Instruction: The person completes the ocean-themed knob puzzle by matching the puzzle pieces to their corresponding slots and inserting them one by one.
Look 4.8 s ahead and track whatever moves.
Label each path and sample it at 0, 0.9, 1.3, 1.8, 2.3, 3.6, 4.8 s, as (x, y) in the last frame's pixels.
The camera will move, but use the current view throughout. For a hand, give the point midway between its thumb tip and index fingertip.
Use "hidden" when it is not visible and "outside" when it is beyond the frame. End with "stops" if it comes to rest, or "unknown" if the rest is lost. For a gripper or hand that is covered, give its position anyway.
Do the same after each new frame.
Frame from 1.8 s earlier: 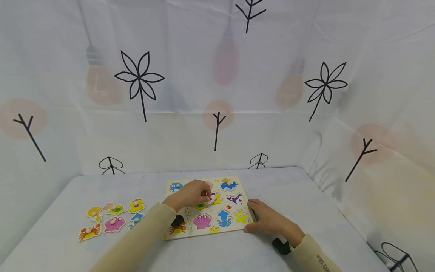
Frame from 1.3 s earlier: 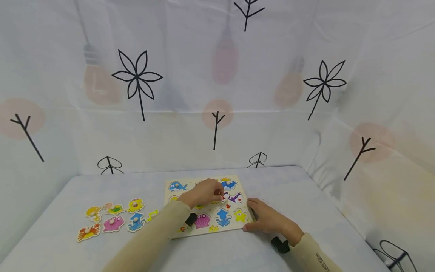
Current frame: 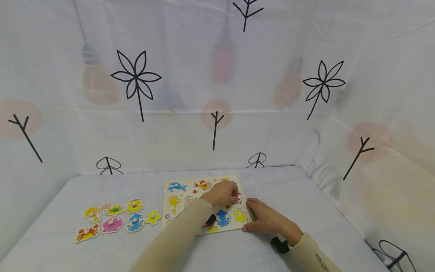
left hand: (243, 201) (244, 202) (244, 201) (232, 204) (198, 207) (148, 204) (142, 206)

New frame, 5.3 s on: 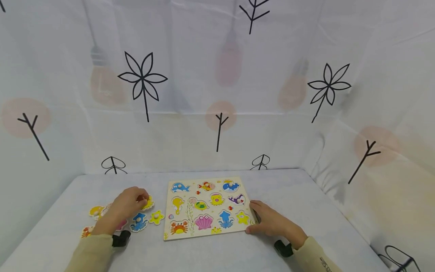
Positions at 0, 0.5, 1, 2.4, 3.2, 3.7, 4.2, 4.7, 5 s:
round yellow sea creature puzzle piece: (147, 203) (167, 206) (193, 205) (217, 201) stops
left hand: (154, 203) (174, 205) (200, 203) (225, 200) (225, 199) (214, 205) (188, 209) (163, 212) (151, 209)

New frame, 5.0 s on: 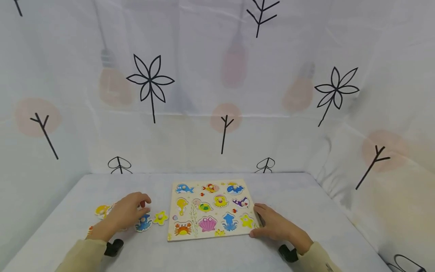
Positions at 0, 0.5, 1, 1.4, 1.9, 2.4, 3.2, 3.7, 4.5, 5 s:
green turtle puzzle piece: (124, 208) (124, 208) (124, 208) (124, 208) (124, 208) (133, 207) (165, 205) (185, 204) (204, 207) (204, 207)
left hand: (155, 209) (139, 209) (132, 208) (129, 210) (129, 210) (138, 208) (172, 205) (192, 204) (209, 205) (210, 207)

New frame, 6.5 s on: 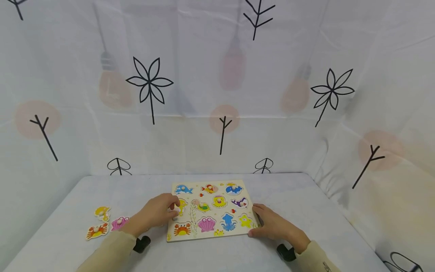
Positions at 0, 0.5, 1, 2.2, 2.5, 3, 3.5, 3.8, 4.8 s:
yellow seahorse puzzle piece: (102, 213) (102, 213) hidden (103, 212) (104, 213) (104, 212) (118, 207) (135, 204) (172, 205)
left hand: (184, 213) (159, 214) (137, 212) (112, 214) (111, 215) (110, 215) (123, 209) (140, 206) (179, 206)

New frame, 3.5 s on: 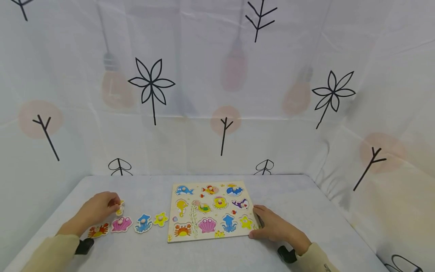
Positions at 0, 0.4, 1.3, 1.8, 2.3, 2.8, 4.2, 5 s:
yellow seahorse puzzle piece: (119, 207) (135, 204) (173, 206) (181, 208) stops
left hand: (124, 209) (141, 207) (180, 207) (188, 208) (189, 209) (189, 210) (168, 221) (168, 221)

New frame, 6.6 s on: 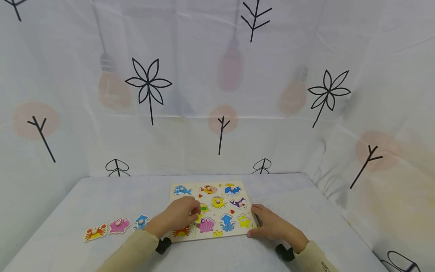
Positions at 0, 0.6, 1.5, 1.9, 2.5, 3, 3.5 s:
yellow starfish puzzle piece: (198, 217) (230, 220) (246, 223) stops
left hand: (205, 218) (236, 221) (252, 222) (253, 223) (247, 222) (219, 224) (190, 224)

